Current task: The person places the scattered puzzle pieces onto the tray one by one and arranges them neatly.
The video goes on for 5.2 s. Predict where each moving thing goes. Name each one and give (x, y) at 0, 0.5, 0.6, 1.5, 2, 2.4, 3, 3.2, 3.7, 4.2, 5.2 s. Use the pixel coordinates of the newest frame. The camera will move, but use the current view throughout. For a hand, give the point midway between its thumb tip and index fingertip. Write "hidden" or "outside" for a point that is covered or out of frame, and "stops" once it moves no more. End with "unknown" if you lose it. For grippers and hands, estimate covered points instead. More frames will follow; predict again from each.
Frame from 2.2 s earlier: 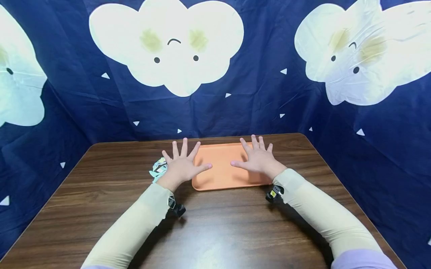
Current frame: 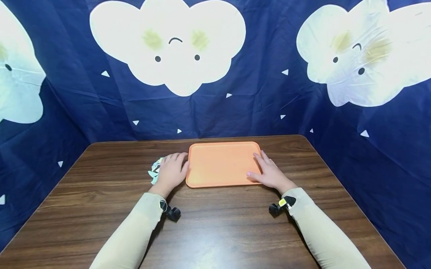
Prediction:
light blue and yellow puzzle piece cluster: (162, 160) (162, 160) (162, 160) (162, 160) (161, 160) (160, 159) (160, 160) (162, 158) (171, 155) (183, 151) (200, 151)
left hand: (182, 158) (158, 155) (153, 156) (150, 161) (149, 162) (149, 161) (149, 162) (149, 160) (159, 157) (172, 150) (189, 147)

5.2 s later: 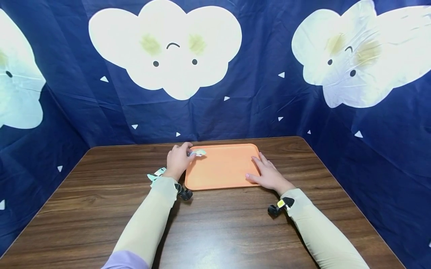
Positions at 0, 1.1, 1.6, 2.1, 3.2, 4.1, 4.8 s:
left hand: (188, 150) (194, 152) (194, 151) (186, 150) (167, 163) stops

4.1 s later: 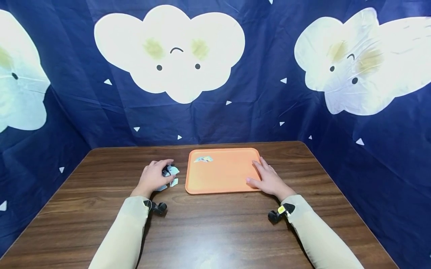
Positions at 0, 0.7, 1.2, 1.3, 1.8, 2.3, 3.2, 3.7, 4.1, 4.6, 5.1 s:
light blue puzzle piece cluster: (172, 170) (175, 170) (176, 169) (176, 168) (184, 163) (198, 159) (211, 163) (216, 163) (221, 162) (225, 160) (224, 158)
left hand: (167, 168) (167, 166) (168, 166) (168, 165) (178, 163) (192, 159) (206, 162) (208, 161) (213, 159) (217, 156) (215, 155)

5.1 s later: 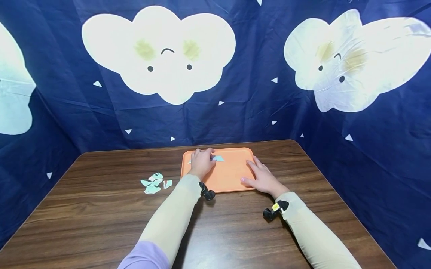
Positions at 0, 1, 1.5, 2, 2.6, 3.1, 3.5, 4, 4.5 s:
left hand: (209, 156) (185, 155) (164, 159) (150, 166) (145, 171) stops

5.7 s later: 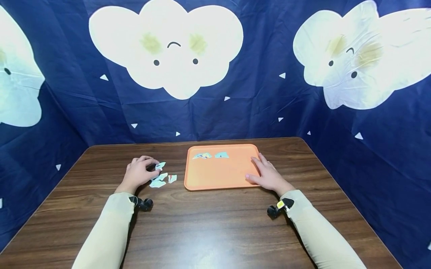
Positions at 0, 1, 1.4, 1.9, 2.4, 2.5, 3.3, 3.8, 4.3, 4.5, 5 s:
light blue puzzle piece with red stripe: (172, 179) (172, 179) (172, 178) (174, 172) (188, 166) (191, 165) (210, 159) (221, 156) (231, 155) (234, 155) (236, 156)
left hand: (152, 167) (164, 174) (165, 180) (166, 175) (181, 169) (184, 168) (204, 162) (215, 158) (225, 157) (227, 158) (230, 157)

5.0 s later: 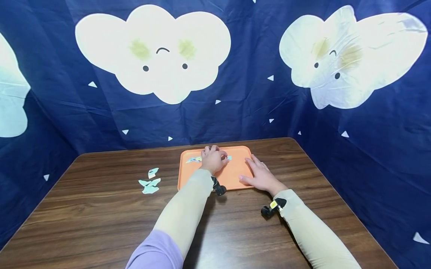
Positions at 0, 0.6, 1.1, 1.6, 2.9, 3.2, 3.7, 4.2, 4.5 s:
left hand: (223, 159) (222, 156) (212, 149) (193, 152) (152, 164) (148, 168) stops

